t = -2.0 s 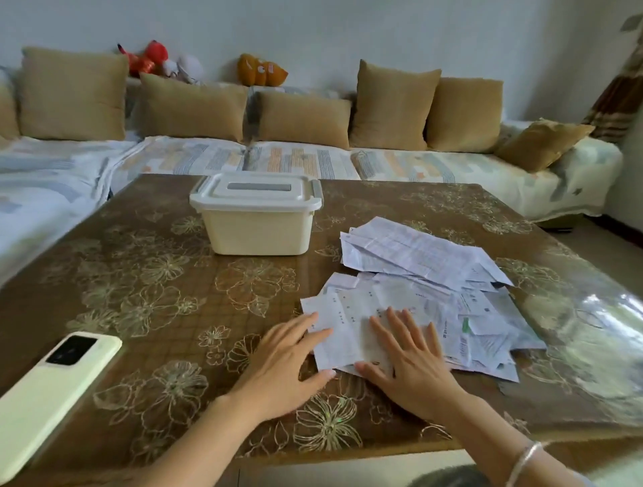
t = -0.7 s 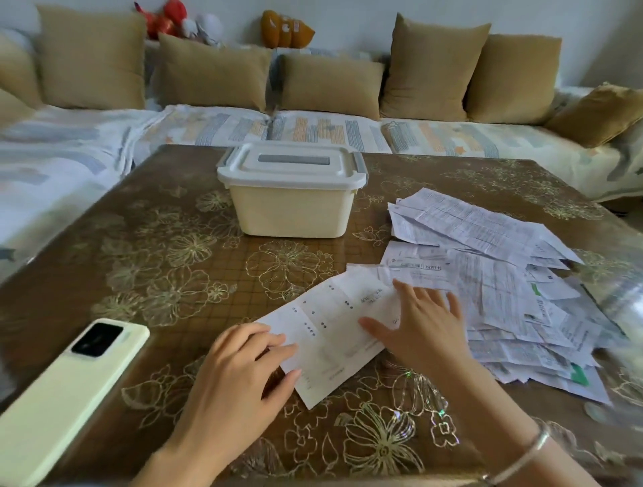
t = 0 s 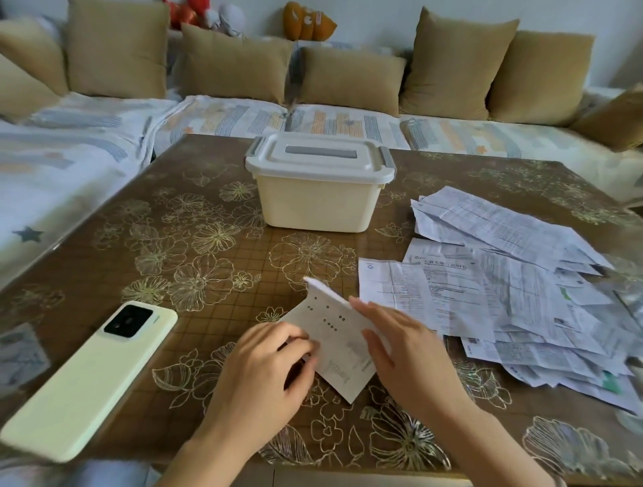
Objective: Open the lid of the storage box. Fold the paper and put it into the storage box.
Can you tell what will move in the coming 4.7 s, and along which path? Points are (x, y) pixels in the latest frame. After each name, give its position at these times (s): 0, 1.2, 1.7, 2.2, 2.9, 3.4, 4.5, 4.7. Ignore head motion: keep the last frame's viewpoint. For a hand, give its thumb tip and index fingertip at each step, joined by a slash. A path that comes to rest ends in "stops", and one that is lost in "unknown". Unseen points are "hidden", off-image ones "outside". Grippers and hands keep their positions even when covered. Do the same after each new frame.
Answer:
cream plastic storage box: (318, 201) (318, 201) (320, 201) (318, 198) (317, 221) (307, 189) stops
white lid with grey handle: (320, 157) (320, 157) (320, 157) (322, 156) (318, 182) (317, 166) (181, 216) (172, 221)
white creased paper card: (334, 339) (330, 352) (428, 199) (395, 195) (433, 188) (409, 164) (295, 185) (295, 185)
left hand: (315, 359)/(316, 352) (314, 358)/(308, 341) (265, 155)/(252, 148) (264, 145)/(249, 142) (236, 156)/(232, 164) (249, 128)/(236, 134) (175, 196)/(147, 227) (207, 158)/(199, 162)
right hand: (364, 332)/(353, 298) (311, 349)/(333, 302) (442, 195)/(423, 188) (392, 151)/(389, 186) (426, 175)/(428, 188) (427, 161)/(424, 160) (297, 219)/(308, 205) (305, 211)/(304, 203)

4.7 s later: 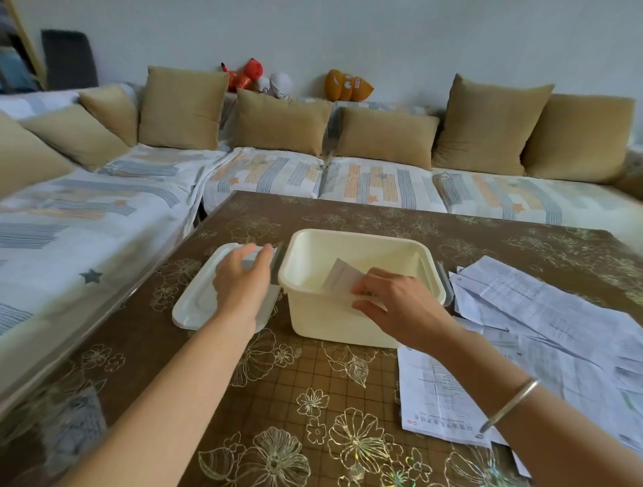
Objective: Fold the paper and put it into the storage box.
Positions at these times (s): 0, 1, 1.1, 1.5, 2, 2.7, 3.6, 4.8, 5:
white creased paper card: (345, 278) (326, 284) (326, 283) (341, 288) stops
small printed paper leaflet: (440, 394) (440, 394) (440, 394) (440, 394) (440, 394) (451, 407) (417, 482) (404, 458) (406, 458)
left hand: (264, 242)/(254, 240) (285, 255)/(284, 241) (285, 254)/(283, 239) (273, 236)/(278, 229) (369, 309)/(377, 307) (377, 332)/(387, 321) outside (377, 468)/(388, 451) (392, 468)/(392, 437)
right hand: (351, 298)/(350, 288) (326, 274)/(330, 265) (327, 264)/(333, 257) (342, 245)/(342, 243) (489, 378)/(490, 369) (467, 402)/(474, 411) outside/(420, 472) (426, 477)/(422, 436) (432, 444)/(440, 418)

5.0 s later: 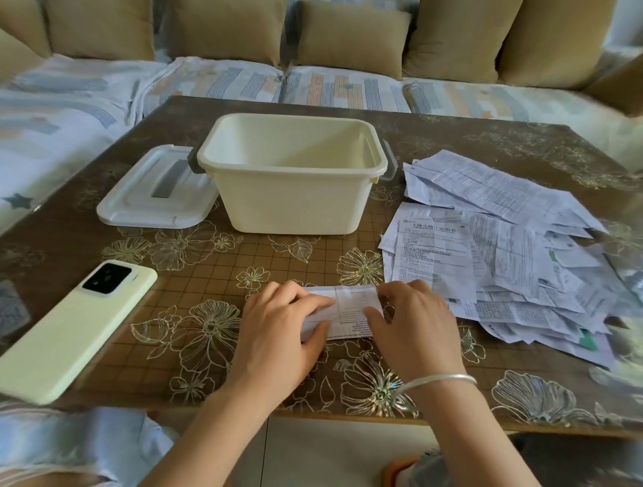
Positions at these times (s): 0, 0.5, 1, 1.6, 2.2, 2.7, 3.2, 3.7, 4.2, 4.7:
white creased paper card: (272, 157) (272, 157) (272, 157) (272, 157) (272, 157) (272, 157) (272, 157) (272, 157) (294, 201) (299, 208)
small printed paper leaflet: (342, 312) (343, 310) (329, 309) (315, 308) (316, 308) (287, 169) (268, 175) (290, 173) (314, 170) (324, 158)
left hand: (328, 322)/(330, 298) (348, 323)/(342, 286) (347, 324)/(320, 308) (321, 336)/(318, 323) (322, 342)/(315, 332) (225, 148)/(243, 150) (192, 110)/(206, 107) (209, 90)/(224, 98) (279, 214)/(300, 190) (278, 202)/(304, 185)
right hand: (365, 298)/(377, 279) (358, 290)/(373, 317) (360, 295)/(349, 293) (333, 335)/(318, 323) (329, 327)/(326, 306) (306, 178)/(307, 171) (271, 160)/(275, 162) (268, 161)/(272, 165) (322, 163)/(327, 168) (325, 154)/(333, 151)

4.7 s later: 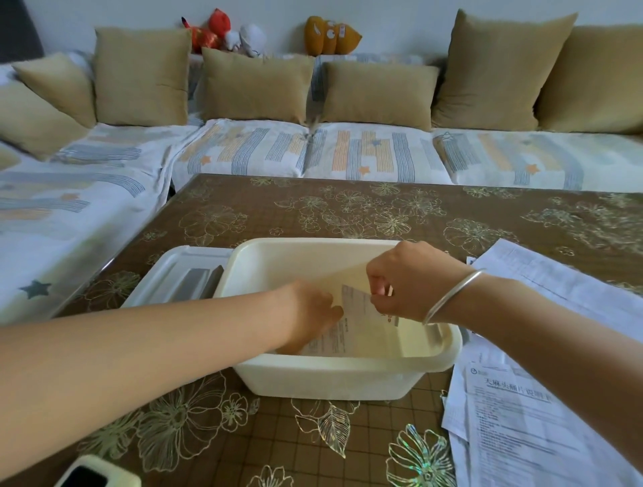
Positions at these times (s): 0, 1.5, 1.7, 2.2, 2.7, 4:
white creased paper card: (330, 339) (334, 326) (335, 315) (294, 302) (286, 297) (286, 297)
small printed paper leaflet: (366, 306) (373, 299) (377, 303) (331, 325) (289, 316) hidden
large printed paper leaflet: (568, 284) (568, 284) (568, 284) (568, 284) (568, 284) (560, 295)
left hand: (304, 333)/(335, 302) (313, 332)/(341, 305) (322, 319)/(331, 309) (304, 274)/(327, 276) (274, 243)/(280, 244) (510, 370)/(449, 304)
right hand: (366, 294)/(377, 295) (374, 283)/(382, 288) (377, 286)/(386, 291) (328, 310)/(327, 306) (291, 303)/(294, 297) (545, 328)/(558, 306)

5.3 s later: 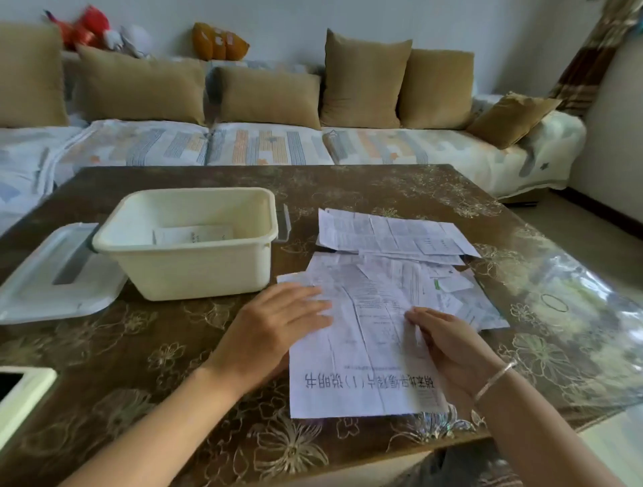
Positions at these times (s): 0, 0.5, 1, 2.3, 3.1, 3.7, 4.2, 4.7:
large printed paper leaflet: (362, 341) (248, 404) (222, 401) (193, 405) (205, 419) (211, 431) (208, 443) (198, 430)
left hand: (311, 323)/(335, 310) (220, 435)/(232, 417) (201, 423)/(172, 368) (215, 433)/(227, 413) (189, 425)/(188, 391) (215, 429)/(215, 416) (225, 455)/(235, 424) (216, 436)/(211, 430)
right hand: (405, 313)/(394, 317) (332, 398)/(318, 379) (303, 388)/(337, 406) (279, 395)/(262, 385) (276, 393)/(285, 327) (245, 397)/(255, 359) (266, 393)/(265, 397) (271, 430)/(260, 435)

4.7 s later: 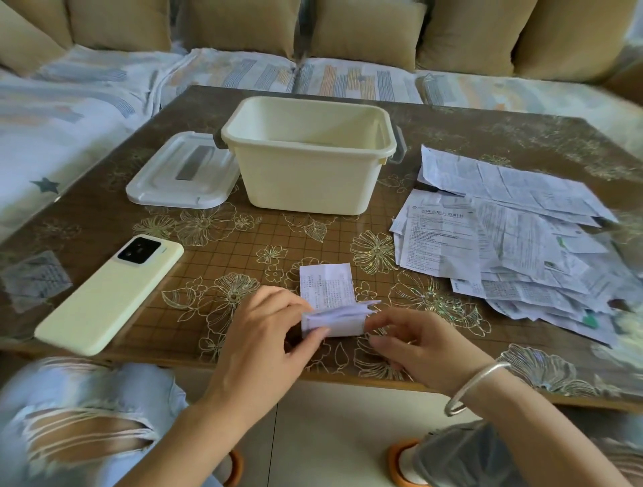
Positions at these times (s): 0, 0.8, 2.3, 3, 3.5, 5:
large printed paper leaflet: (333, 301) (330, 299) (326, 292) (316, 294) (324, 166) (287, 168)
left hand: (325, 325)/(314, 322) (328, 328)/(329, 289) (308, 298)/(297, 303) (318, 310)/(315, 291) (296, 150)/(298, 146) (276, 162)/(271, 151)
right hand: (372, 335)/(362, 336) (340, 318)/(356, 289) (337, 284)/(344, 276) (331, 297)/(323, 285) (328, 162)/(328, 157) (290, 155)/(295, 151)

